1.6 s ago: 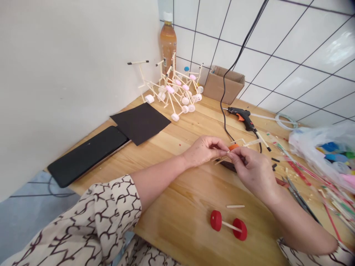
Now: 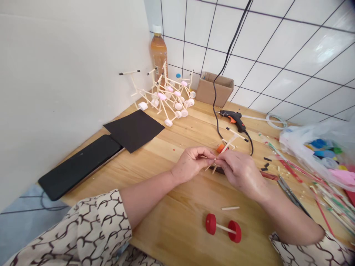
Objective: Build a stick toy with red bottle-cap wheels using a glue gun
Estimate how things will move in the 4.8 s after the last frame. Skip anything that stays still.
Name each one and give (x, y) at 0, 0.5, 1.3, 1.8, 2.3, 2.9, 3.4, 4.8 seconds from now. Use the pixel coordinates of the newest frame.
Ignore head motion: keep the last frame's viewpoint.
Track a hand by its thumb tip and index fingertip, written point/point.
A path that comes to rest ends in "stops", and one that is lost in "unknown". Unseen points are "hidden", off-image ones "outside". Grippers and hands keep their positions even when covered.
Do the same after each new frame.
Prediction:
left hand: (219, 163)/(215, 161) (217, 159)/(218, 159) (217, 154)/(221, 154) (217, 155)/(221, 153) (217, 156)/(221, 156) (214, 147)/(217, 150) (217, 150)/(212, 152) (218, 160)/(214, 155)
right hand: (217, 161)/(218, 166) (218, 158)/(218, 163) (221, 154)/(219, 160) (221, 155)/(220, 160) (216, 160)/(219, 161) (221, 156)/(220, 155) (246, 141)/(247, 137) (235, 138)/(235, 146)

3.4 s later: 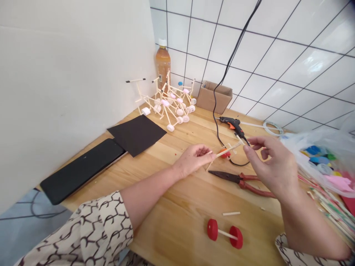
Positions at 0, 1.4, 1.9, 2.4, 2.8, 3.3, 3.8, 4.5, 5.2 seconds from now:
stick bike frame with orange cap wheel: (227, 151) (225, 153) (222, 151) (221, 150) (222, 151) (223, 149) (214, 149) (211, 154) (213, 155)
short wooden stick: hidden (211, 157) (209, 151) (208, 151) (211, 152) (212, 150) (207, 149) (201, 148) (207, 159)
left hand: (218, 155)/(213, 157) (219, 164)/(215, 160) (209, 150)/(209, 153) (208, 150)/(208, 153) (210, 151)/(212, 154) (211, 151)/(213, 153) (202, 140)/(203, 145) (204, 150)/(207, 151) (205, 159)/(208, 163)
right hand: (246, 147)/(246, 142) (235, 143)/(235, 151) (232, 145)/(235, 147) (234, 145)/(233, 148) (235, 144)/(234, 146) (236, 143)/(233, 145) (229, 144)/(226, 144) (221, 148)/(221, 147) (223, 149)/(220, 148)

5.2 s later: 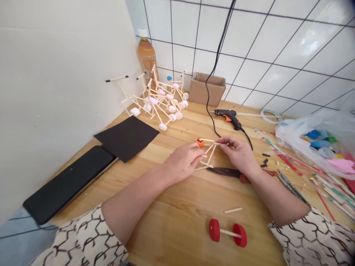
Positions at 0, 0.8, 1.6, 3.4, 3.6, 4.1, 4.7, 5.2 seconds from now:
black and orange glue gun: (229, 115) (229, 115) (229, 114) (282, 134) (261, 118) (239, 109) (234, 117) (234, 117)
red-handled pliers: (241, 175) (252, 178) (257, 177) stops
short wooden stick: (204, 156) hidden hidden (211, 168) (213, 171) (214, 172) (213, 169) (213, 176)
left hand: (202, 156)/(206, 160) (204, 160)/(211, 161) (202, 155)/(206, 156) (209, 169)/(211, 172) (213, 172)/(216, 174) (215, 172)/(211, 178) (210, 171)/(210, 175) (210, 177)/(211, 181)
right hand: (220, 144)/(217, 143) (241, 179)/(232, 175) (228, 121)/(231, 122) (275, 148)/(274, 147) (261, 126)/(262, 131) (241, 113)/(239, 119) (234, 126)/(235, 126) (217, 178)/(216, 180)

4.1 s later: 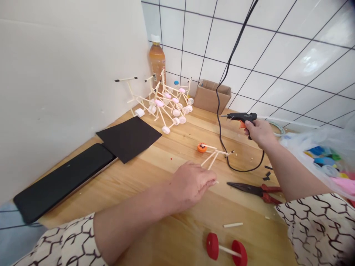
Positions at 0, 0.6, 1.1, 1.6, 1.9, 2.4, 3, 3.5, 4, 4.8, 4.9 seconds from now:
black and orange glue gun: (243, 119) (240, 126) stops
left hand: (216, 182)/(212, 187) (211, 180)/(211, 184) (211, 186)/(212, 190) (206, 192)/(208, 197) (203, 192)/(209, 196) (209, 190)/(208, 199) (204, 193)/(207, 198) (210, 200)/(209, 207) (210, 188)/(210, 193) (211, 183)/(211, 186) (212, 185)/(210, 189)
right hand: (245, 123)/(243, 128) (238, 135)/(239, 136) (218, 188)/(216, 190) (222, 189)/(219, 198) (219, 183)/(220, 197) (227, 174)/(229, 186) (223, 192)/(218, 192) (224, 195)/(221, 204) (231, 178)/(232, 187) (218, 184)/(216, 186) (218, 184)/(217, 189)

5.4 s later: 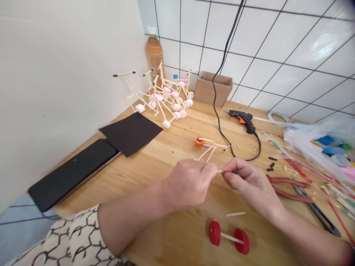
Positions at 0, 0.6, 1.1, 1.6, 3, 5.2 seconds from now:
short wooden stick: (219, 171) (202, 153) (194, 151) (200, 156) (202, 158) (206, 164)
left hand: (212, 173)/(211, 176) (204, 156)/(202, 159) (201, 161)/(202, 155) (199, 163)/(206, 160) (204, 162)/(206, 162) (203, 164)/(201, 169)
right hand: (224, 174)/(225, 177) (222, 187)/(231, 196) (214, 166)/(210, 169) (211, 168)/(208, 171) (225, 155)/(224, 159) unknown

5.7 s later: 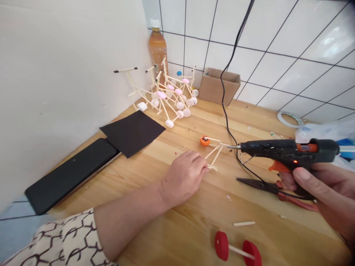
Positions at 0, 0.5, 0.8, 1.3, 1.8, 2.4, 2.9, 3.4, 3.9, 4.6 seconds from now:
black and orange glue gun: hidden hidden (266, 177) (259, 179) (257, 178) (255, 178) (256, 178) (253, 179) stops

